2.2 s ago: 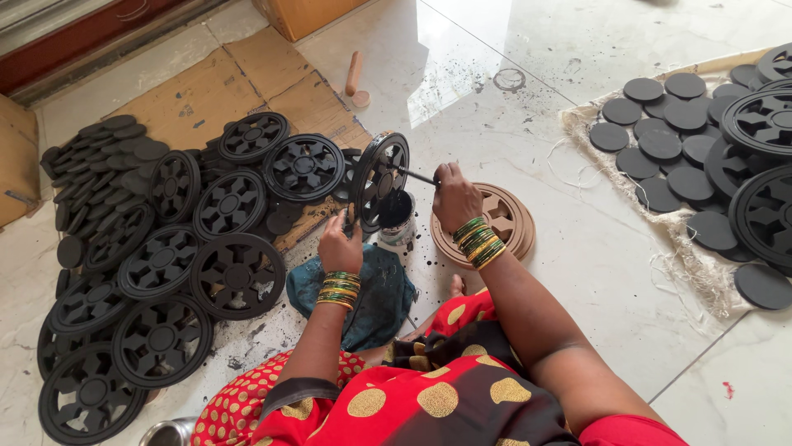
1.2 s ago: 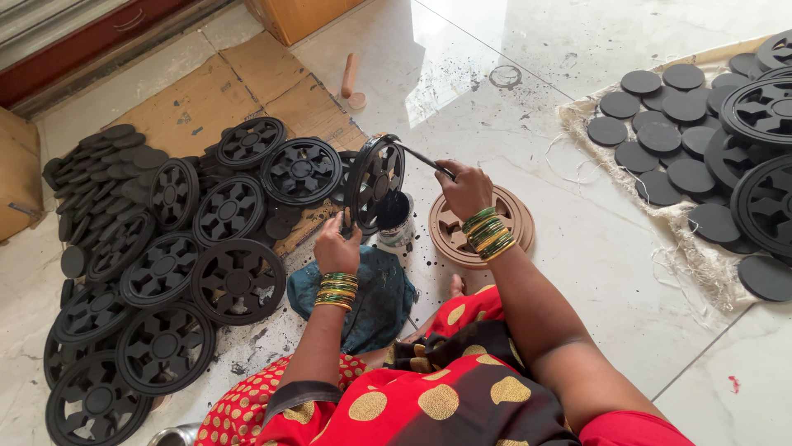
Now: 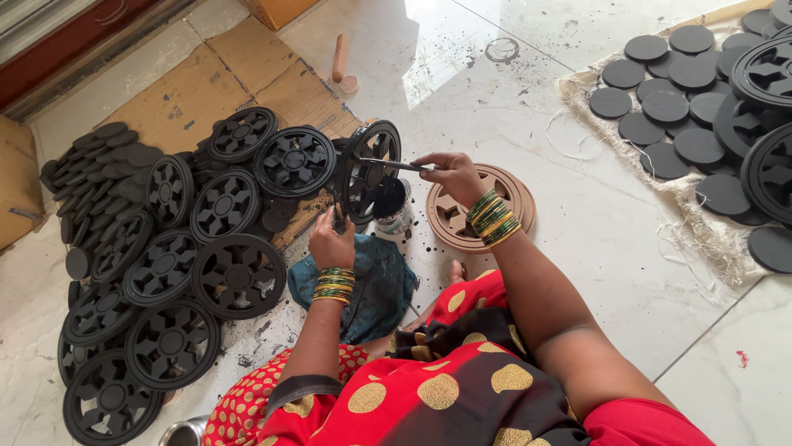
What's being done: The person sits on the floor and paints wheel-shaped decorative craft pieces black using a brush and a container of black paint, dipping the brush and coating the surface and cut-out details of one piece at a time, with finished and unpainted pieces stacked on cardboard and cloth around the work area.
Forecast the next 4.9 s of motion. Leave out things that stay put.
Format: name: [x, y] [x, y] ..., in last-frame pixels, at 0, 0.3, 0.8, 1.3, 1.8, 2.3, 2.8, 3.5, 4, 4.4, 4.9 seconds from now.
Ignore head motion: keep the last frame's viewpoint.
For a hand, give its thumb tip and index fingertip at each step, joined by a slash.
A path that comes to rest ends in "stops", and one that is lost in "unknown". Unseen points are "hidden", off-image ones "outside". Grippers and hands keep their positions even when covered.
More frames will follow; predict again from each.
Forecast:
thin black paintbrush: [397, 165] [403, 151] [402, 148] [405, 143] [390, 177] [400, 154] [411, 142] [396, 164] [404, 163] [389, 178] [388, 190]
right hand: [423, 173]/[415, 163] [428, 165]/[421, 154] [426, 163]/[419, 153] [429, 160]/[423, 149] [416, 182]/[407, 174] [422, 170]/[417, 161] [429, 158]/[425, 148] [418, 177]/[410, 167] [424, 173]/[417, 165] [402, 196]/[391, 180] [402, 203]/[396, 195]

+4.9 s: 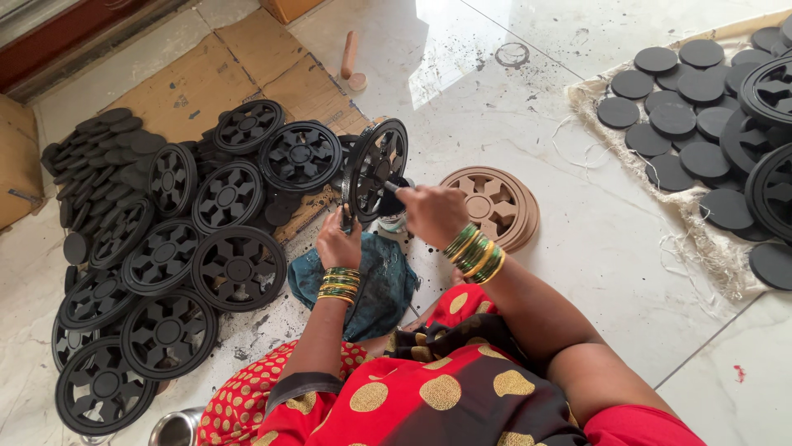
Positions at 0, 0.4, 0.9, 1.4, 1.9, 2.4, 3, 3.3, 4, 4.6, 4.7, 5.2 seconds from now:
thin black paintbrush: [395, 188] [410, 150] [406, 171] [380, 198] [396, 182] [409, 203] [401, 183] [407, 194] [416, 206] [432, 149] [427, 138] [432, 133]
left hand: [357, 221]/[343, 208] [356, 220]/[342, 207] [355, 221]/[342, 209] [354, 222]/[340, 209] [352, 210]/[336, 196] [357, 194]/[346, 172] [355, 192]/[344, 172] [357, 194]/[346, 172] [359, 193]/[347, 170] [366, 191]/[353, 167] [369, 194]/[355, 169] [370, 196]/[357, 170]
right hand: [409, 202]/[403, 194] [426, 164]/[424, 153] [419, 181]/[413, 169] [394, 210]/[390, 201] [415, 194]/[412, 186] [422, 209]/[417, 207] [399, 186]/[404, 186] [413, 189]/[416, 187] [427, 204]/[428, 200] [455, 159]/[448, 151] [452, 149]/[446, 140] [462, 140]/[458, 134]

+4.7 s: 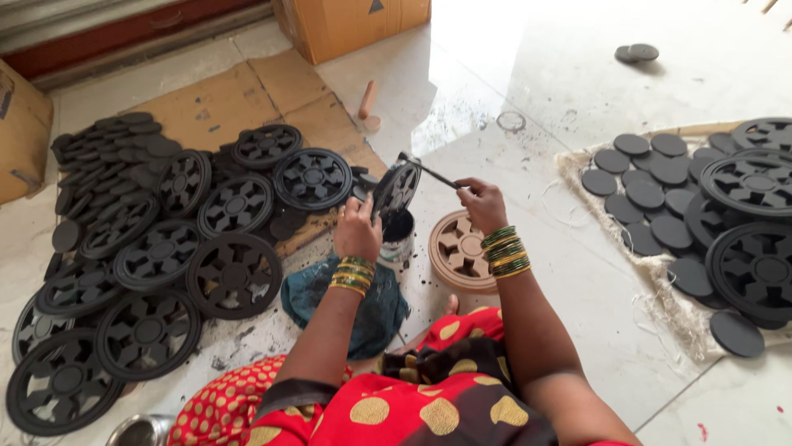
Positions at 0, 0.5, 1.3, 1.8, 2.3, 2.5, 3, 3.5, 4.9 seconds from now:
thin black paintbrush: [437, 176] [441, 173] [432, 176] [419, 185] [433, 182] [434, 182] [416, 187] [413, 193] [430, 191]
right hand: [457, 188]/[453, 180] [466, 182]/[462, 178] [463, 186]/[458, 176] [447, 196]/[443, 184] [453, 196]/[452, 186] [454, 198]/[453, 188] [435, 208]/[433, 194] [432, 209]/[431, 198] [447, 207]/[441, 198]

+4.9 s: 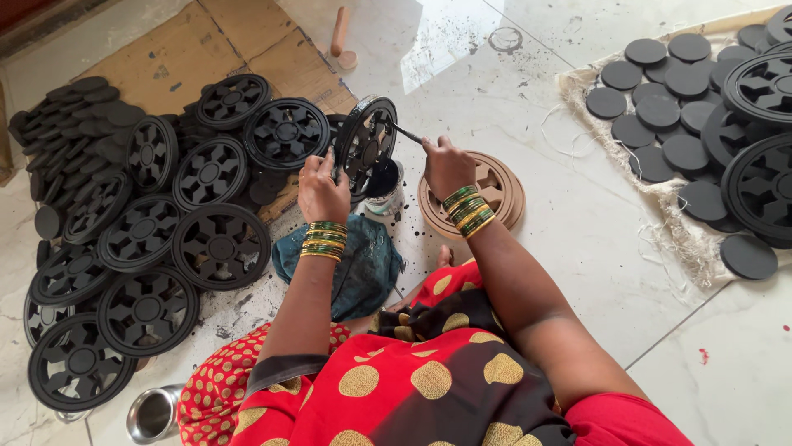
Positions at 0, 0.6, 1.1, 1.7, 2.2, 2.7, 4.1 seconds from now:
thin black paintbrush: [410, 135] [396, 144] [395, 141] [392, 142] [392, 159] [389, 163] [370, 194]
right hand: [430, 151]/[423, 142] [426, 154]/[418, 147] [414, 150]/[412, 144] [419, 153]/[410, 144] [412, 164]/[413, 162] [404, 170]/[411, 171] [386, 200]/[386, 191]

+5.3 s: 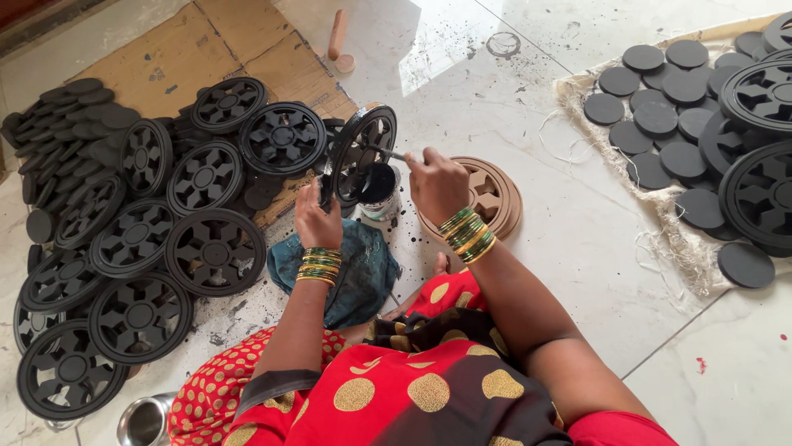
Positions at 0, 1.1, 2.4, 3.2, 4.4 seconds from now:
thin black paintbrush: [390, 154] [392, 150] [406, 137] [402, 150] [397, 155]
right hand: [411, 167]/[404, 156] [414, 163]/[405, 154] [430, 152]/[418, 143] [425, 163]/[420, 158] [423, 169]/[419, 160]

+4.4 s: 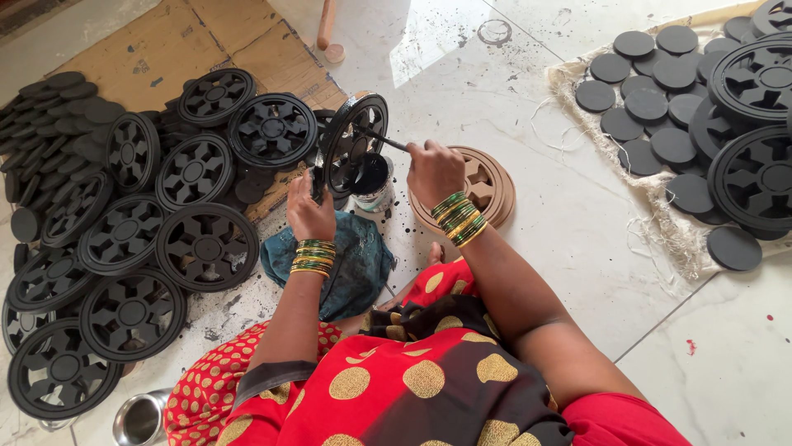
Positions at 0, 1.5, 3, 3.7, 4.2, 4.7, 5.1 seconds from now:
thin black paintbrush: [389, 142] [408, 139] [401, 147] [397, 163] [373, 179] [392, 179] [393, 173]
left hand: [325, 189]/[308, 171] [324, 190]/[308, 174] [340, 170]/[324, 150] [340, 181]/[324, 164] [339, 182]/[325, 164] [340, 186]/[327, 170] [338, 188]/[325, 173]
right hand: [415, 156]/[410, 147] [421, 148]/[424, 144] [416, 147]/[422, 149] [413, 168]/[417, 159] [371, 179]/[368, 176] [406, 178]/[403, 173] [414, 174]/[412, 174]

